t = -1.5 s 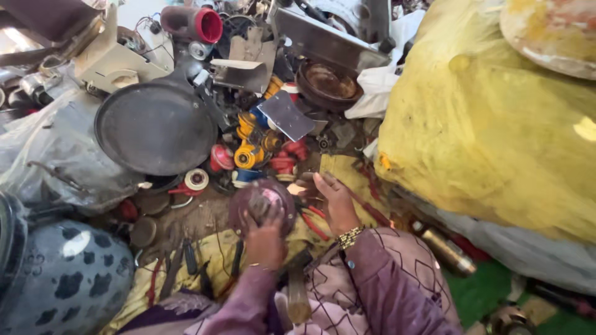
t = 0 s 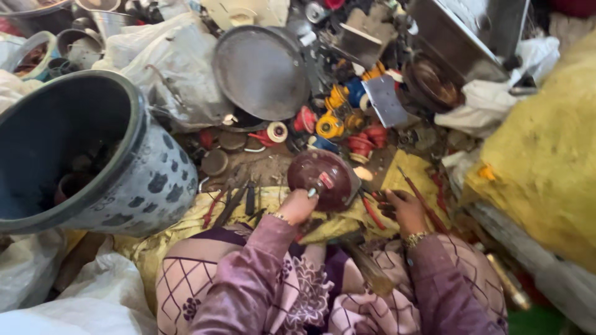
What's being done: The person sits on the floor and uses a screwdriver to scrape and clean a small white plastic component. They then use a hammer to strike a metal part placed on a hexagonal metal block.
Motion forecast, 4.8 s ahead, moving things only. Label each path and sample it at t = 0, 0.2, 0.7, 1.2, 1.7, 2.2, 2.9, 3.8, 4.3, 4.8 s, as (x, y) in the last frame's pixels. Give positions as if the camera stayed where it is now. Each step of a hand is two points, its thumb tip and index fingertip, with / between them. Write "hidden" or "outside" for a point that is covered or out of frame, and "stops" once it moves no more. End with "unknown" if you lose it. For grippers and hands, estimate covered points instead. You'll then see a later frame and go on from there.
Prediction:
maroon round motor housing with metal shaft: (319, 181) (322, 201) (329, 215) (349, 175) (345, 164) (348, 165) (353, 168) (352, 161) (354, 164) (349, 161)
hammer with wooden handle: (366, 265) (366, 265) (366, 265) (366, 265) (366, 265) (392, 255) (455, 238) (393, 184) outside (422, 176)
left hand: (317, 198)/(310, 204) (327, 219)/(332, 224) (341, 224)/(337, 228) (345, 203)/(346, 197) (339, 187)/(336, 190) (342, 190)/(340, 190) (349, 194)/(344, 196) (345, 191)/(345, 192) (351, 192)/(347, 193) (345, 189)/(343, 189)
right hand: (388, 190)/(382, 193) (386, 191)/(380, 195) (378, 192)/(374, 201) (373, 196)/(383, 168) (379, 203)/(375, 197) (427, 268)/(421, 256) (482, 270)/(486, 259) (380, 203)/(388, 218) outside/(594, 162) (415, 191)/(411, 210)

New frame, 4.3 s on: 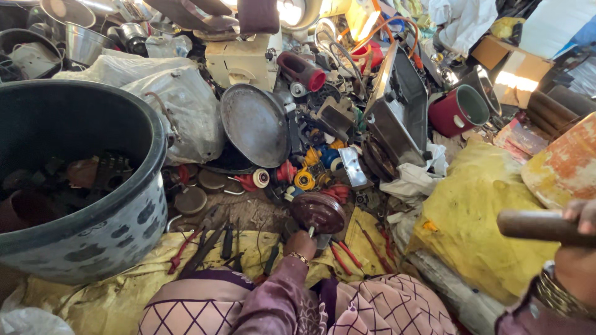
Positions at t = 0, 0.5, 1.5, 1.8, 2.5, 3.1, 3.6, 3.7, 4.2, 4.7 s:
hammer with wooden handle: (549, 227) (396, 221) (492, 223) (550, 202) (516, 219) (371, 232) (556, 240) (553, 217) (363, 241) (394, 272)
right hand: (520, 209)/(496, 214) (390, 233)/(382, 250) (473, 242)/(457, 251) (513, 197)/(490, 206) (505, 236)/(469, 249) (367, 237)/(363, 261) outside/(558, 219) (552, 191)/(508, 199) (369, 255)/(370, 280) (386, 297)/(387, 318)

